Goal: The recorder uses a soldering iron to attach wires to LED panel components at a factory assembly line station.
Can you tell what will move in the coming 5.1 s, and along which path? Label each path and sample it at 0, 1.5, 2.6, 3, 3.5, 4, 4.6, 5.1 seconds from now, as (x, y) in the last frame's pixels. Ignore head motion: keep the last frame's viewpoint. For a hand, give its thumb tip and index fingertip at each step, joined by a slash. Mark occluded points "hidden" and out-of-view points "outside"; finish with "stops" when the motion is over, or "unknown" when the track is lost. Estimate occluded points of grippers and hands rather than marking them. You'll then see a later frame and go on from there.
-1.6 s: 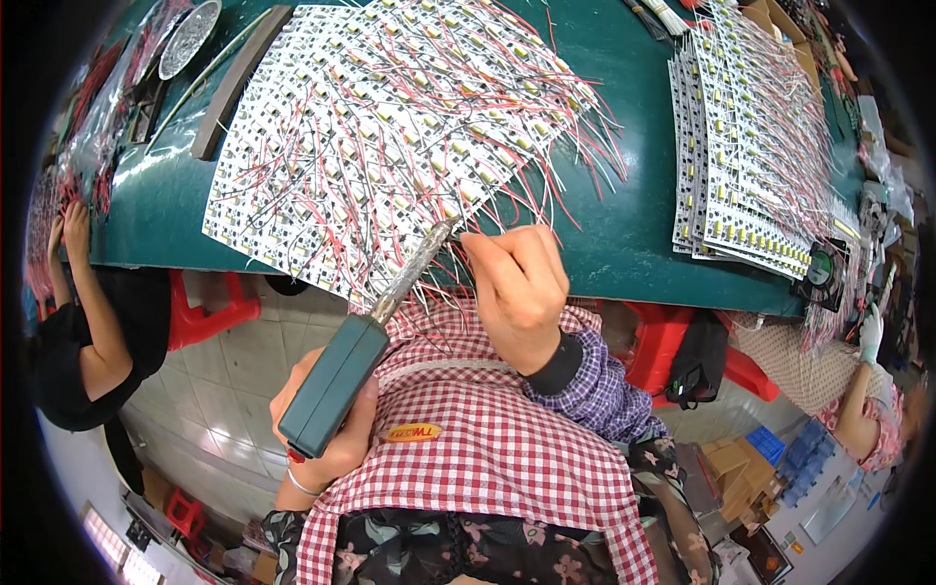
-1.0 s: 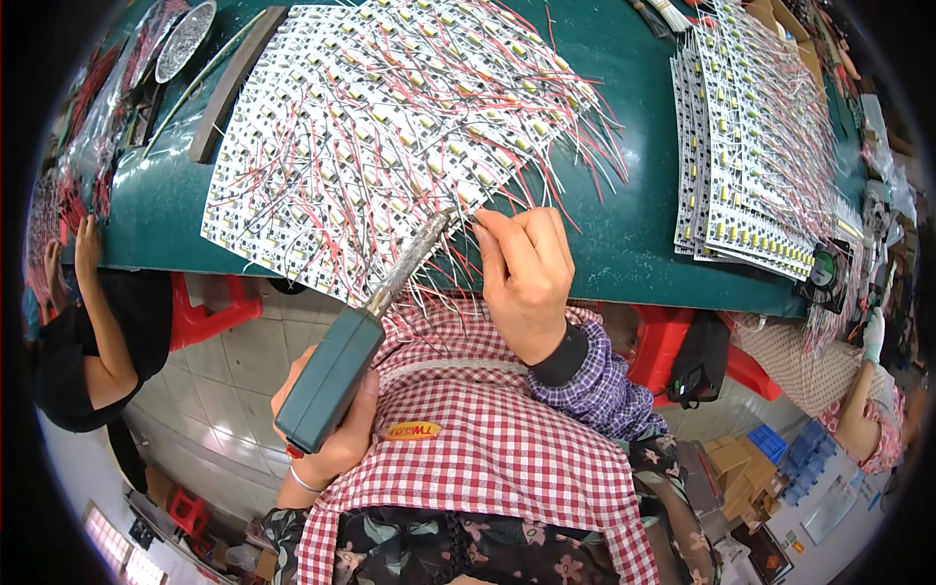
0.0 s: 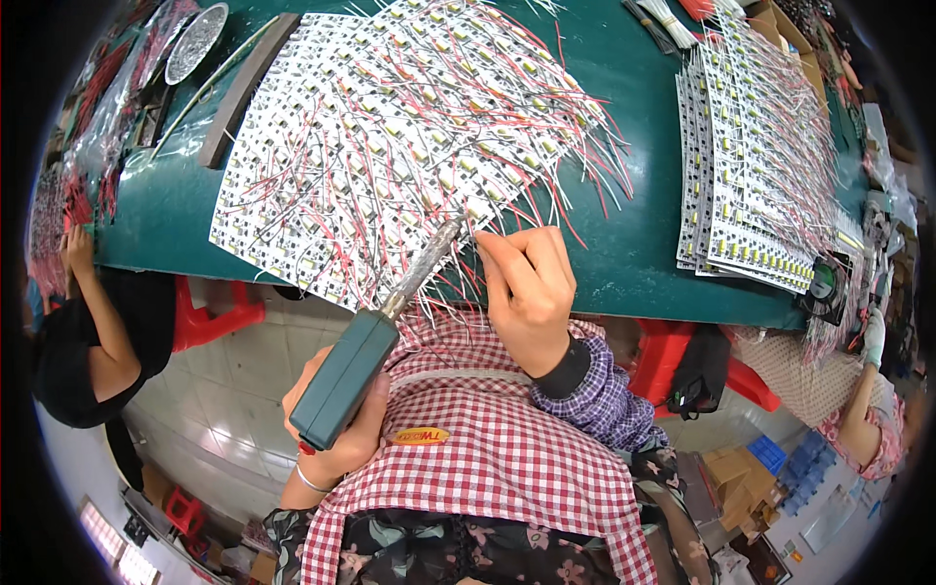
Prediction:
dark green soldering gun: (366, 341) (376, 341) (363, 338) (375, 331) (393, 319) (367, 335) (370, 323) (360, 320)
left hand: (377, 390)/(366, 364) (375, 386)/(370, 369) (375, 379)/(367, 356) (382, 379)/(375, 354) (389, 369)/(386, 348) (374, 377)/(370, 355) (381, 370)/(374, 342) (378, 369)/(366, 339)
right hand: (490, 253)/(487, 237) (492, 255)/(490, 236) (499, 248)/(495, 226) (512, 237)/(508, 220) (507, 242)/(506, 222) (506, 244)/(508, 222) (523, 226)/(524, 209) (505, 229)/(507, 213)

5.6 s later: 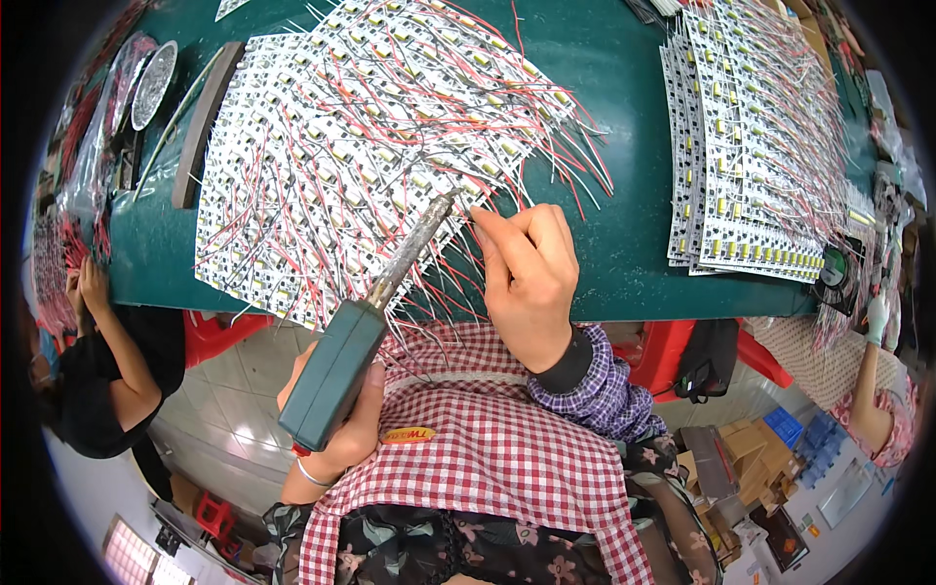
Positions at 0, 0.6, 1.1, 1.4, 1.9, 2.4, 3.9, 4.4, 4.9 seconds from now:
dark green soldering gun: (352, 335) (362, 328) (383, 326) (375, 333) (383, 330) (355, 347) (347, 336) stops

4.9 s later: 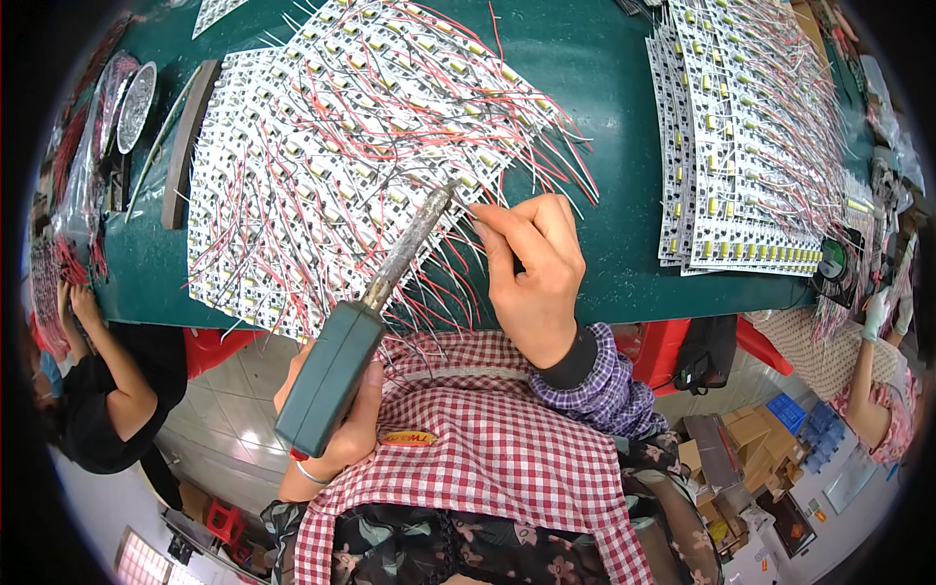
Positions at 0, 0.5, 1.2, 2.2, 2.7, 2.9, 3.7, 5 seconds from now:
dark green soldering gun: (348, 336) (349, 335) (356, 334) (375, 334) (362, 341) (352, 338) (388, 301) (265, 277)
left hand: (370, 374)/(356, 348) (372, 373)/(359, 348) (371, 374)/(360, 349) (375, 388)/(371, 366) (371, 386)/(361, 360) (368, 380)/(356, 352) (388, 355)/(382, 334) (338, 335)/(281, 275)
right hand: (483, 227)/(480, 210) (483, 225)/(481, 213) (499, 223)/(495, 209) (492, 228)/(492, 211) (494, 228)/(493, 212) (510, 222)/(511, 210) (509, 205)/(511, 194) (536, 184)/(538, 171)

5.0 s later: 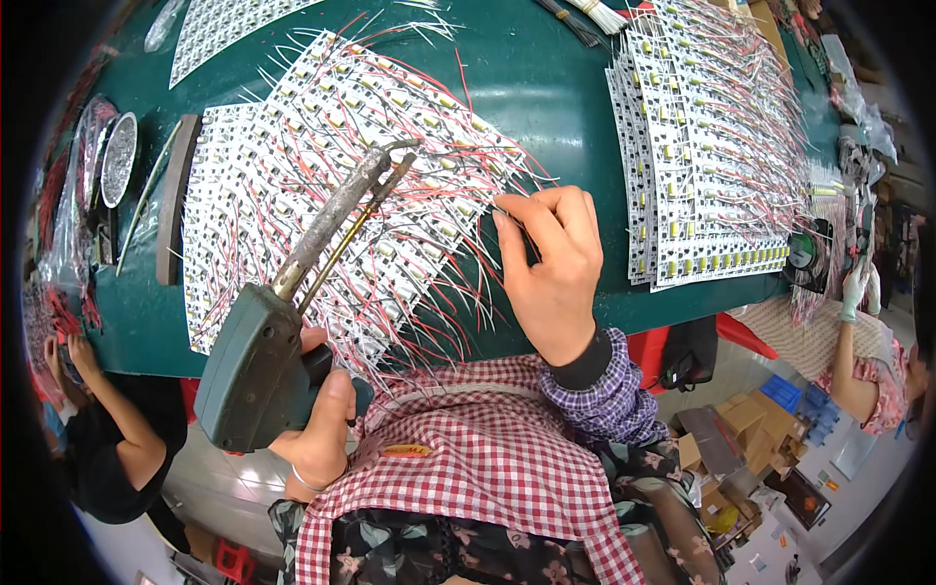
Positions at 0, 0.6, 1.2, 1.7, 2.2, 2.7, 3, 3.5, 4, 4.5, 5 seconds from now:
dark green soldering gun: (263, 325) (283, 314) (282, 313) (221, 319) (221, 294) (234, 213) (218, 215) (136, 231) (230, 167) (363, 158) (284, 224)
banded bundle of gray wires: (570, 20) (570, 20) (570, 20) (554, 8) (549, 23) (390, 293) (386, 293) (455, 234) (558, 76) stops
few loose gray wires: hidden hidden hidden hidden hidden hidden hidden (310, 267) (376, 284) (416, 313) (517, 194)
left hand: (337, 373)/(278, 321) (347, 363)/(289, 315) (345, 359)/(300, 313) (294, 357)/(236, 314) (297, 339)/(262, 300) (346, 288)/(241, 225) (333, 286)/(239, 227) (246, 256)/(189, 222) (305, 245)/(290, 188) (391, 250)/(390, 201) (366, 313)/(305, 238)
right hand: (505, 217)/(507, 206) (490, 218)/(498, 214) (491, 260)/(479, 237) (531, 37)/(541, 35) (549, 36)/(553, 25) (404, 315)/(395, 277) (408, 313)/(396, 279) (476, 254)/(469, 218) (429, 297)/(423, 245) (465, 320)/(482, 285) (527, 206)/(533, 192)

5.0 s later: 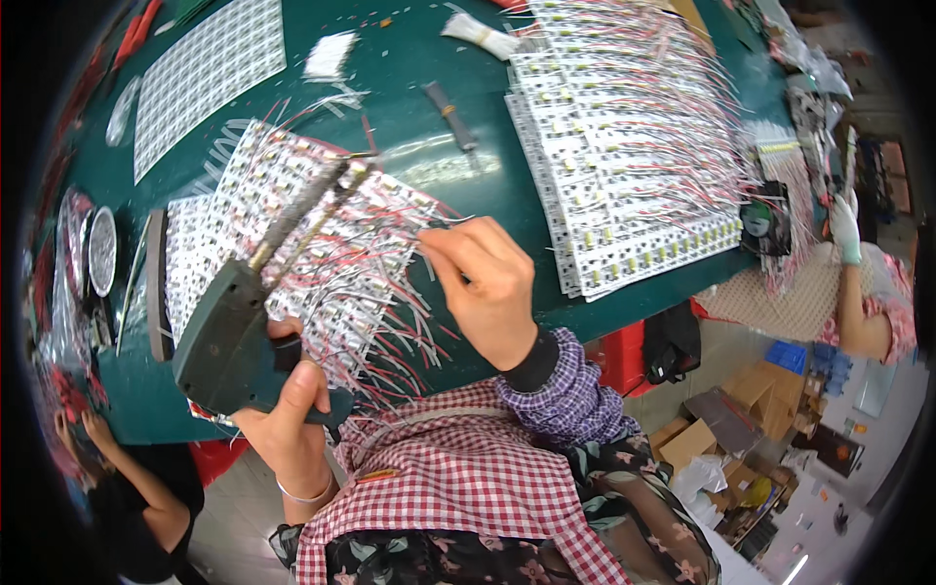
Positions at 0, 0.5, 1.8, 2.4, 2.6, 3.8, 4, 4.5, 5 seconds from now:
dark green soldering gun: (234, 304) (299, 392) (322, 390) (303, 397) (296, 395) (299, 389) (310, 383) (321, 373) (341, 343)
few loose gray wires: (420, 238) (423, 261) (417, 259) (425, 224) (408, 231) (403, 238) (405, 237) (423, 236) (421, 238)
left hand: (305, 364)/(253, 311) (334, 423)/(303, 393) (345, 419)/(328, 400) (335, 414)/(314, 400) (332, 421)/(297, 389) (334, 410)/(309, 389) (340, 401)/(321, 386) (346, 401)/(324, 376) (351, 387)/(340, 368)
right hand: (432, 246)/(431, 235) (438, 277)/(431, 263) (435, 273)/(428, 258) (443, 239)/(437, 227) (424, 255)/(420, 234) (419, 265)/(411, 241) (422, 266)/(413, 240) (439, 249)/(437, 236) (438, 253)/(432, 239)

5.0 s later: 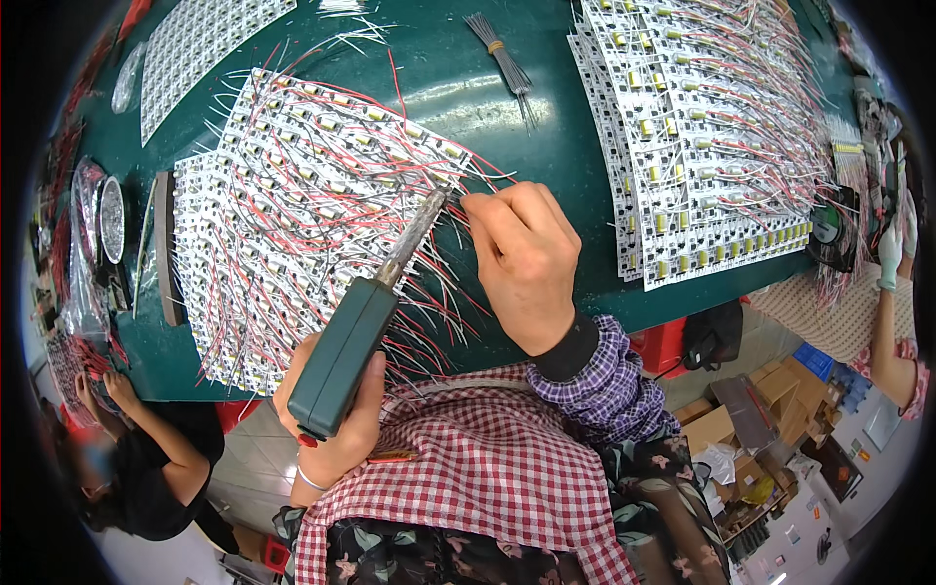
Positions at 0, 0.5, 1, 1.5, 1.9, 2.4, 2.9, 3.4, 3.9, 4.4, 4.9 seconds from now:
dark green soldering gun: (361, 314) (359, 320) (346, 332) (373, 308) (332, 355) (316, 345) (291, 336) (272, 330) (352, 283) (373, 274) (309, 321)
few loose gray wires: (459, 199) (458, 197) (457, 196) (458, 194) (456, 194) (472, 183) (459, 180) (490, 182) (471, 173) stops
left hand: (371, 364)/(359, 344) (373, 370)/(355, 347) (365, 375)/(351, 354) (376, 364)/(360, 344) (361, 379)/(343, 362) (353, 386)/(318, 349) (342, 367)/(308, 333) (320, 359)/(266, 322) (370, 337)/(352, 315) (380, 335)/(369, 318) (348, 366)/(308, 327)
right hand: (479, 216)/(472, 201) (478, 211)/(471, 202) (474, 211)/(471, 201) (480, 219)/(471, 201) (474, 211)/(470, 200) (489, 196)/(488, 184) (479, 206)/(470, 184) (509, 208)/(506, 182) (491, 190)/(487, 176) stops

